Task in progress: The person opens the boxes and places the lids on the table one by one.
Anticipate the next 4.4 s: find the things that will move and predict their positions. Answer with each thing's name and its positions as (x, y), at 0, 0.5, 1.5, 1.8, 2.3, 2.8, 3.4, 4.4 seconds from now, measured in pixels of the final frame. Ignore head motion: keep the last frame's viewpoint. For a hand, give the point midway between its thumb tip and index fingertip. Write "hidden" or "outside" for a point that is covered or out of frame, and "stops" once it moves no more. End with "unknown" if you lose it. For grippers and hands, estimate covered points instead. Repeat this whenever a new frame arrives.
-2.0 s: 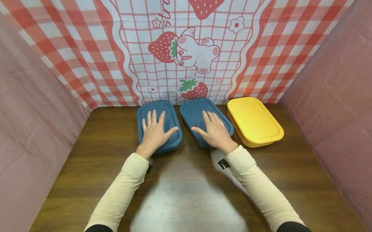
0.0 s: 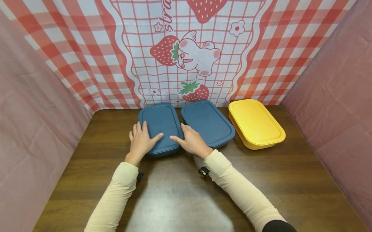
blue plastic lid: (160, 127) (160, 127) (161, 127) (161, 127) (160, 127) (160, 127) (158, 126) (149, 124)
blue plastic box: (161, 133) (161, 133) (161, 134) (161, 133) (161, 134) (161, 133) (158, 133) (149, 131)
left hand: (157, 127) (154, 129) (148, 129) (147, 129) (146, 129) (146, 129) (144, 128) (134, 124)
right hand: (180, 130) (180, 132) (182, 132) (182, 131) (182, 132) (182, 132) (180, 133) (169, 133)

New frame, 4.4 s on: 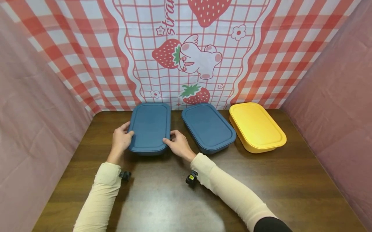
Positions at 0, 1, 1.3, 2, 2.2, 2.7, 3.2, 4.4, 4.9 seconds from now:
left hand: (135, 126) (131, 128) (131, 128) (132, 128) (132, 128) (132, 130) (142, 134) (154, 150) (154, 151)

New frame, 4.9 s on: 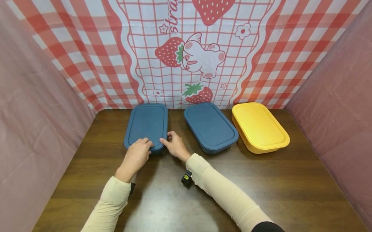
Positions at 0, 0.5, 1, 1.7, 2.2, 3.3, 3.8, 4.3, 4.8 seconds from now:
blue plastic lid: (147, 126) (147, 126) (146, 126) (147, 126) (146, 127) (146, 126) (145, 125) (144, 122) (143, 118)
left hand: (156, 149) (157, 150) (156, 150) (156, 150) (156, 149) (156, 147) (153, 144) (151, 139) (146, 137)
right hand: (167, 137) (168, 136) (168, 136) (168, 137) (166, 143) (163, 142) stops

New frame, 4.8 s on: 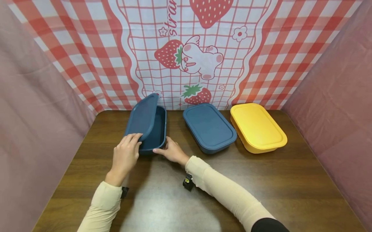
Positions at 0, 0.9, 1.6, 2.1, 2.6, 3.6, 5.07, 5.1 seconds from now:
blue plastic lid: (142, 119) (137, 116) (132, 114) (125, 115) (121, 116) (117, 118) (118, 123) (118, 123)
left hand: (146, 137) (136, 135) (129, 134) (122, 134) (116, 133) (110, 134) (113, 139) (113, 139)

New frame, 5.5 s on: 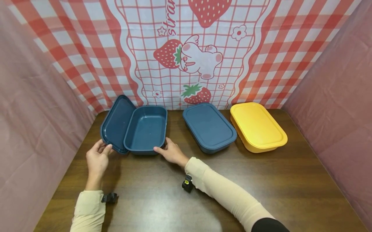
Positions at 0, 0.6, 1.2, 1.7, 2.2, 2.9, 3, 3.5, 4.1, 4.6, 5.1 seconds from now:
blue plastic lid: (117, 124) (118, 124) (118, 124) (117, 124) (116, 124) (114, 125) (114, 126) (113, 127) (111, 128) (110, 129) (109, 132)
left hand: (114, 141) (111, 139) (110, 138) (107, 138) (106, 138) (104, 140) (103, 140) (101, 141) (98, 143) (96, 146) (95, 150)

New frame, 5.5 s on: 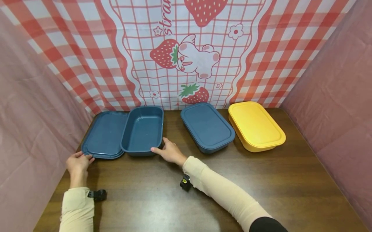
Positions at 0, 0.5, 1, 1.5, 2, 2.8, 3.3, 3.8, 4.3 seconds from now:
left hand: (92, 154) (92, 154) (91, 155) (93, 157) (92, 156) (93, 150) (100, 144) (108, 138) (112, 134)

